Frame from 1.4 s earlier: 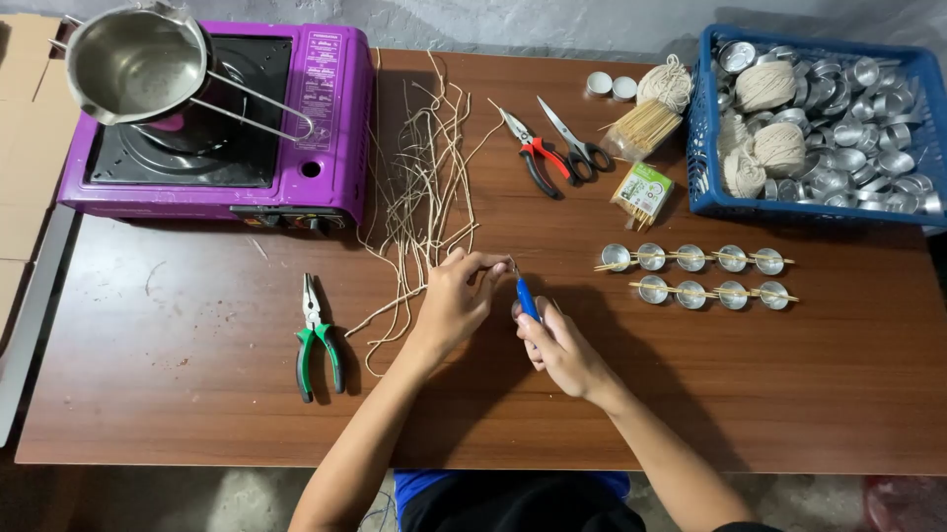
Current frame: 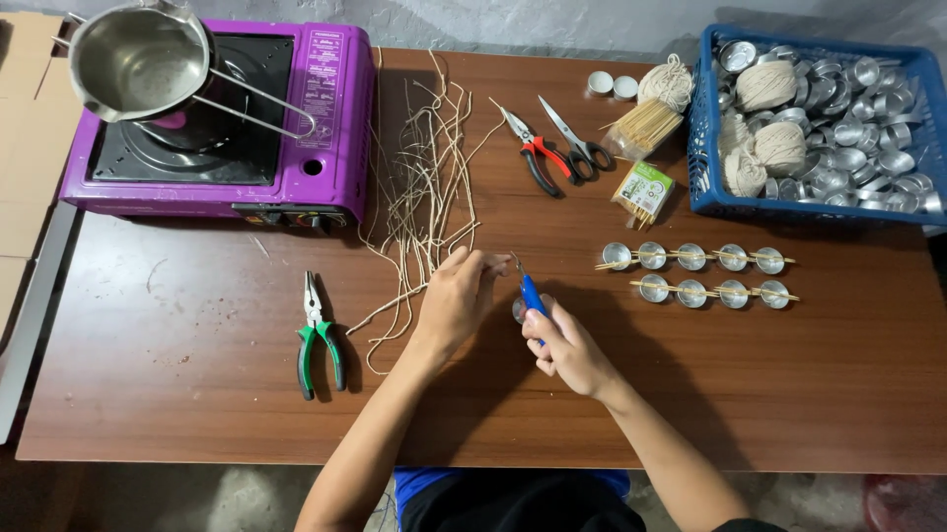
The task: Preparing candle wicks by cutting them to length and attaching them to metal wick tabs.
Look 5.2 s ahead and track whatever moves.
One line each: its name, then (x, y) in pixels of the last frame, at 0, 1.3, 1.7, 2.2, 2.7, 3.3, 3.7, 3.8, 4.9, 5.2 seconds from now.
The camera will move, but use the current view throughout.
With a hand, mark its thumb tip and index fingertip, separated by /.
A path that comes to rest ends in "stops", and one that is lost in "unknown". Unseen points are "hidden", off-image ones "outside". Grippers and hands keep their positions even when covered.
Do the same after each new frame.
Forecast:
blue-handled flush cutters: (531, 297) (550, 293) (573, 283) (612, 180) (583, 154) (551, 148) (550, 148) (557, 157) stops
left hand: (500, 265)/(500, 274) (449, 249)/(451, 223) (433, 249)/(419, 247) (424, 275)/(421, 261) (426, 276)/(420, 267) (418, 264)/(425, 258) (419, 262)/(422, 256) (417, 262)/(416, 258) (424, 272)/(420, 265) (425, 268)/(417, 262)
right hand: (531, 313)/(524, 321) (564, 286)/(524, 303) (606, 277)/(536, 291) (597, 213)/(633, 170) (572, 183)/(604, 141) (543, 173)/(573, 148) (541, 171)/(574, 141) (539, 169)/(567, 138) (488, 200)/(487, 199) (565, 211)/(562, 206)

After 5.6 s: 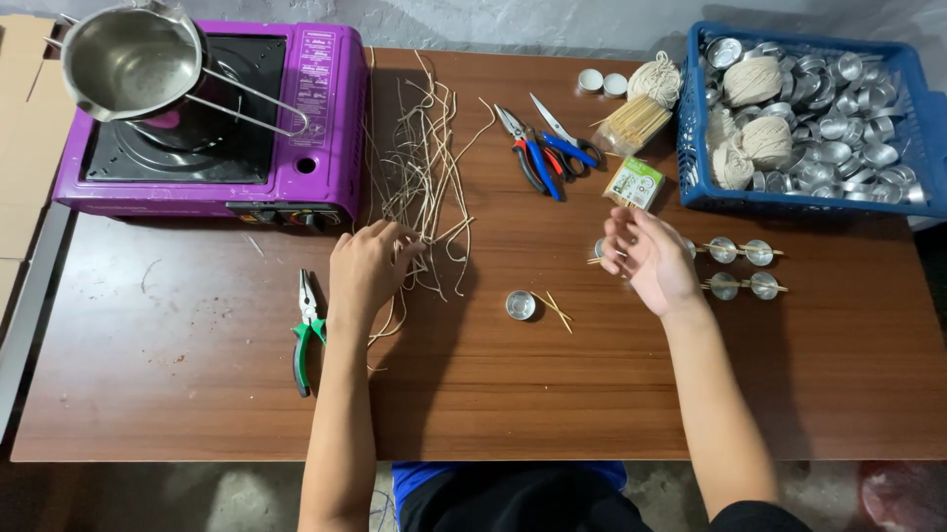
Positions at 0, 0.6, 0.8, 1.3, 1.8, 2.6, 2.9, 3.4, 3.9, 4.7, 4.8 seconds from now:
short piece of waxed wick: hidden hidden hidden hidden hidden (501, 297) (492, 282) (477, 258) (466, 248) (474, 257) (474, 257)
left hand: (421, 250)/(412, 242) (374, 266)/(371, 260) (373, 287)/(359, 274) (375, 281)/(362, 279) (359, 264)/(359, 261) (477, 312)/(473, 308) (486, 325)/(477, 301) (472, 259)/(483, 258) (458, 248)/(471, 252) (477, 260)/(480, 258) (474, 261)/(479, 259)
right hand: (640, 211)/(614, 212) (646, 229)/(625, 243) (628, 243)/(610, 252) (611, 247)/(598, 259) (597, 255)/(585, 262) (535, 291)/(531, 287) (531, 298)/(527, 289) (618, 193)/(624, 184) (554, 183)/(584, 133) (541, 187)/(564, 151) (544, 170)/(566, 141)

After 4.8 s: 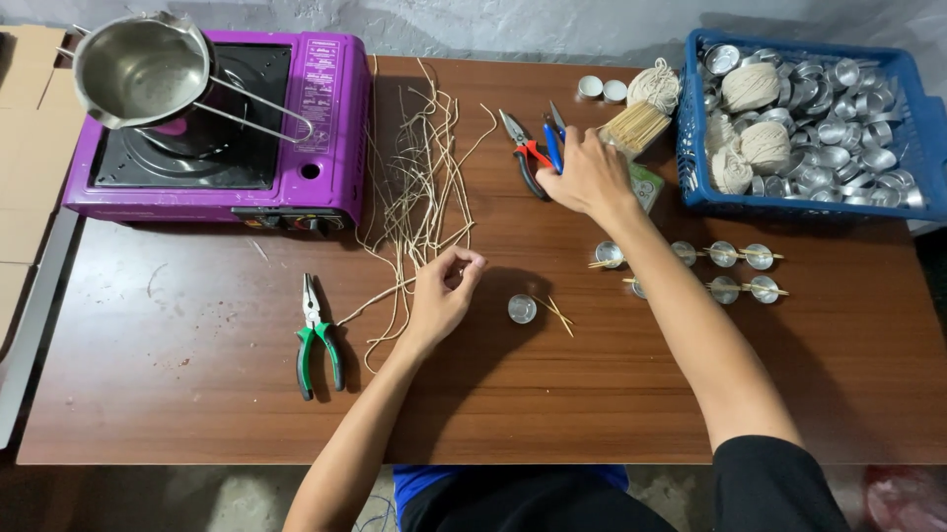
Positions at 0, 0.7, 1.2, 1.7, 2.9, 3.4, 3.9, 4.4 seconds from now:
blue-handled flush cutters: (556, 146) (597, 227) (557, 167) (542, 163) (573, 171) stops
short piece of waxed wick: (478, 260) (483, 258) hidden hidden (478, 253) (543, 241) (508, 244) (507, 244)
left hand: (479, 263)/(483, 262) (479, 261)/(488, 258) (445, 259)/(445, 254) (441, 260)/(425, 266) (483, 263)/(480, 254) (539, 239)/(539, 236) (511, 244)/(512, 240) (508, 243)/(509, 239)
right hand: (547, 175)/(569, 146) (608, 212)/(586, 219) (545, 191)/(569, 157) (533, 168)/(561, 143) (531, 159)/(532, 163) (552, 257)/(553, 254) (561, 316)/(566, 314) (567, 326)/(578, 317)

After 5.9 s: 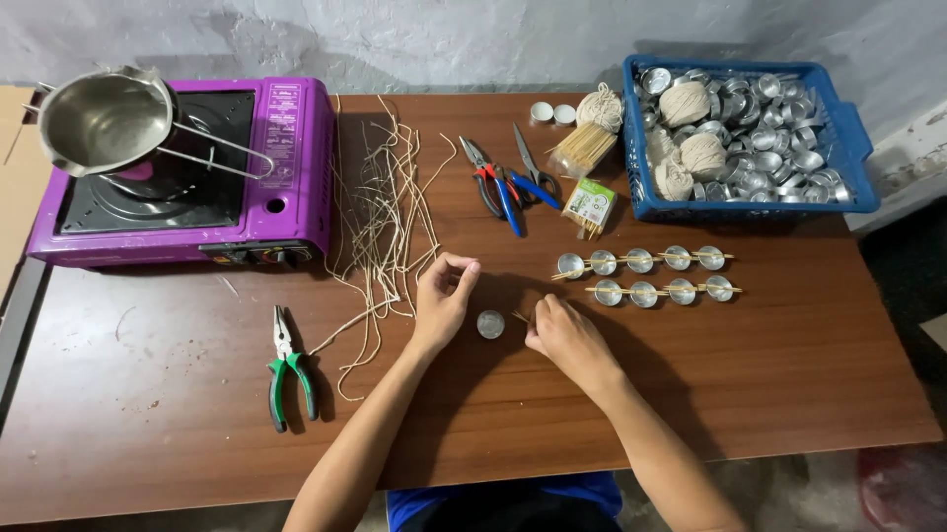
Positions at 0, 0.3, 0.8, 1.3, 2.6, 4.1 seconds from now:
pair of wooden toothpicks: (525, 319) (528, 320) (529, 320) (530, 319) (511, 286) (506, 287)
short piece of waxed wick: (473, 265) (474, 263) (476, 264) (494, 279) (502, 283) (492, 281)
left hand: (477, 265)/(476, 264) (477, 265)/(475, 262) (480, 265)/(478, 263) (500, 281)/(496, 271) (502, 283)/(504, 278) (497, 283)/(495, 275)
right hand: (535, 333)/(546, 329) (539, 330)/(547, 326) (542, 334)/(552, 328) (530, 332)/(537, 328) (514, 292)/(509, 281) (505, 292)/(497, 278)

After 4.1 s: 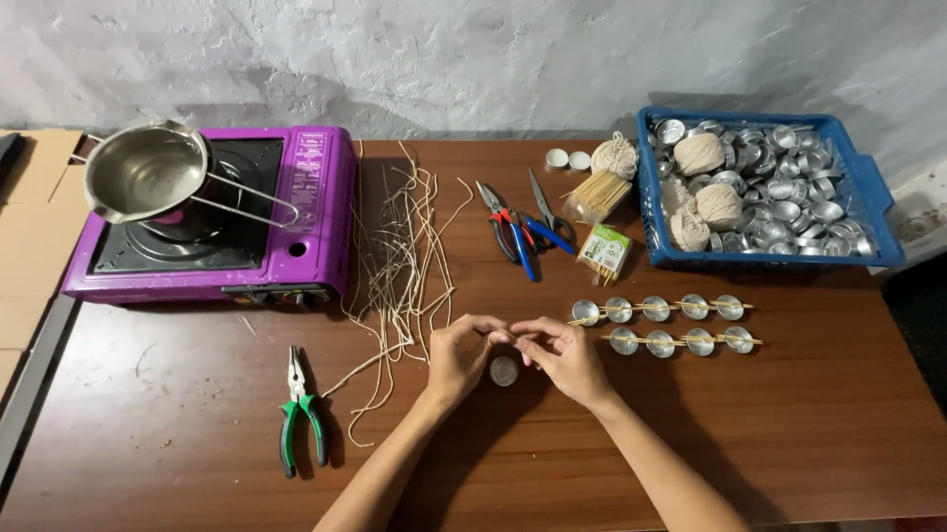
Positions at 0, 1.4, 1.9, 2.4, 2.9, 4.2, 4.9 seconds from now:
short piece of waxed wick: (505, 331) (516, 327) (515, 330) (514, 327) (513, 329) (524, 331) (513, 351)
left hand: (509, 333)/(508, 325) (523, 336)/(519, 324) (519, 333)/(513, 322) (521, 332)/(513, 316) (520, 332)/(512, 321) (526, 346)/(508, 325) (515, 359)/(501, 345)
right hand: (517, 342)/(510, 327) (528, 340)/(518, 327) (537, 341)/(517, 331) (533, 339)/(514, 332) (525, 340)/(517, 334) (531, 332)/(525, 328) (530, 347)/(527, 349)

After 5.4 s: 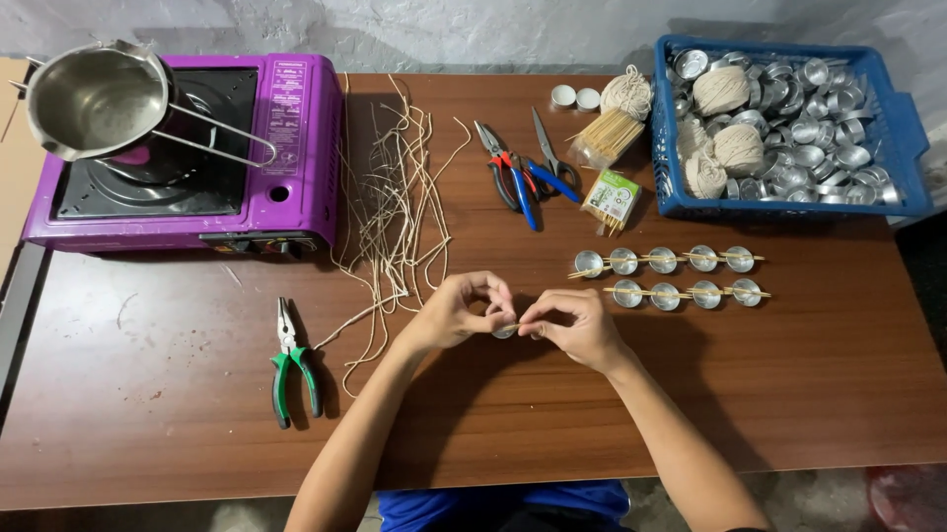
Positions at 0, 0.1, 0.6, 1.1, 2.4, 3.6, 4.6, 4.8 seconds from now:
pair of wooden toothpicks: (513, 327) (515, 319) (520, 298) (524, 292) (529, 296) (512, 309) (522, 296) (520, 291)
short piece of waxed wick: (509, 324) (511, 318) (516, 296) (520, 291) (525, 295) (506, 306) (519, 291) (516, 285)
left hand: (512, 323)/(511, 302) (515, 316)/(515, 298) (521, 299)/(509, 289) (521, 300)/(505, 283) (527, 300)/(521, 289) (506, 302)/(494, 288) (525, 291)/(524, 285) (518, 283)/(517, 276)
right hand: (516, 326)/(519, 324) (519, 321)/(522, 317) (524, 301)/(520, 294) (527, 293)/(524, 291) (531, 299)/(530, 285) (520, 314)/(523, 305) (523, 301)/(541, 277) (517, 301)/(521, 288)

